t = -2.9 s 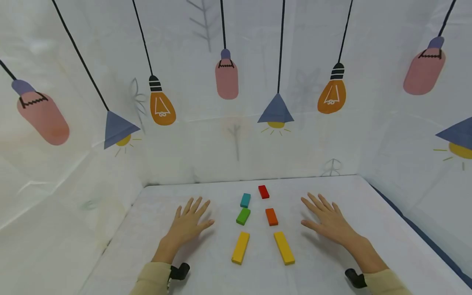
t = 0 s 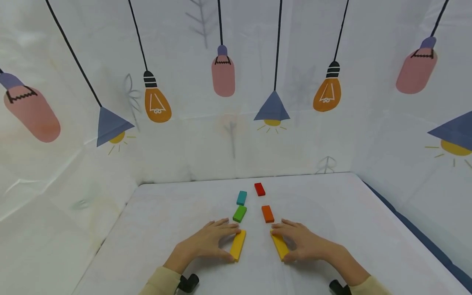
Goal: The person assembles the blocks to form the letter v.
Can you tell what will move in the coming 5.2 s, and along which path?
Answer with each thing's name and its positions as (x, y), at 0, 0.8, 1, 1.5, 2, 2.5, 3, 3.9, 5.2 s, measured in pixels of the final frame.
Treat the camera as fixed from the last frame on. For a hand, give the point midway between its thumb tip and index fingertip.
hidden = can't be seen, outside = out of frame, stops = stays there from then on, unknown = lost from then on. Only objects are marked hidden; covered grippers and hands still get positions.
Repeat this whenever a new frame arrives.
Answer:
long yellow block: (237, 245) (238, 244) (238, 245) (241, 245) (242, 243) (246, 241) (248, 244) (251, 247) (251, 247)
left hand: (239, 248) (240, 253) (240, 253) (244, 251) (245, 250) (249, 249) (252, 252) (256, 255) (256, 255)

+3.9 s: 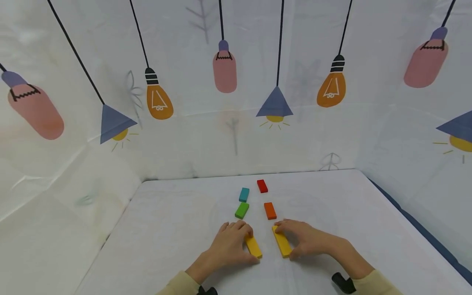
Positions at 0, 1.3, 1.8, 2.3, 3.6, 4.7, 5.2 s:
long yellow block: (282, 241) (278, 237) (273, 240) (271, 242) hidden (270, 242) (271, 240)
right hand: (282, 249) (277, 242) (271, 246) (271, 248) unknown

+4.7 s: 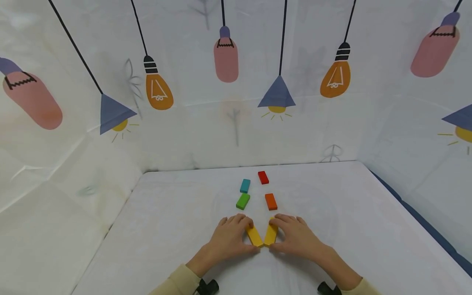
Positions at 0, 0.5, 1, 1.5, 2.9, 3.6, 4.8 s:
left hand: (257, 241) (257, 239) (264, 243) (272, 254) (274, 269) stops
right hand: (270, 238) (272, 233) (275, 225) (278, 217) (270, 205) (272, 206) (276, 206)

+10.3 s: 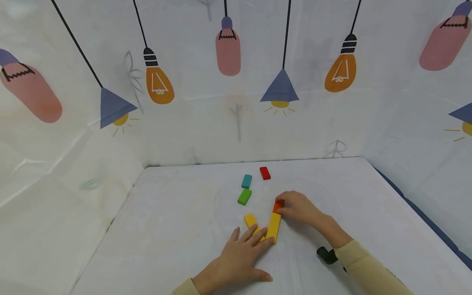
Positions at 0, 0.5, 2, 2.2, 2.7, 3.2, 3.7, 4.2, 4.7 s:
right hand: (278, 210) (277, 206) (277, 184) (279, 182) (273, 177) (269, 179) stops

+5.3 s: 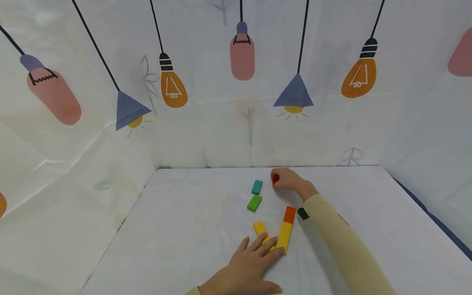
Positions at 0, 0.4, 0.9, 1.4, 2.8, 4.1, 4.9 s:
small red block: (275, 179) (276, 181) (278, 181) (279, 185) (288, 193) (291, 196) (293, 198)
right hand: (275, 184) (275, 185) (276, 184) (278, 188) (287, 197) (290, 198) (291, 201)

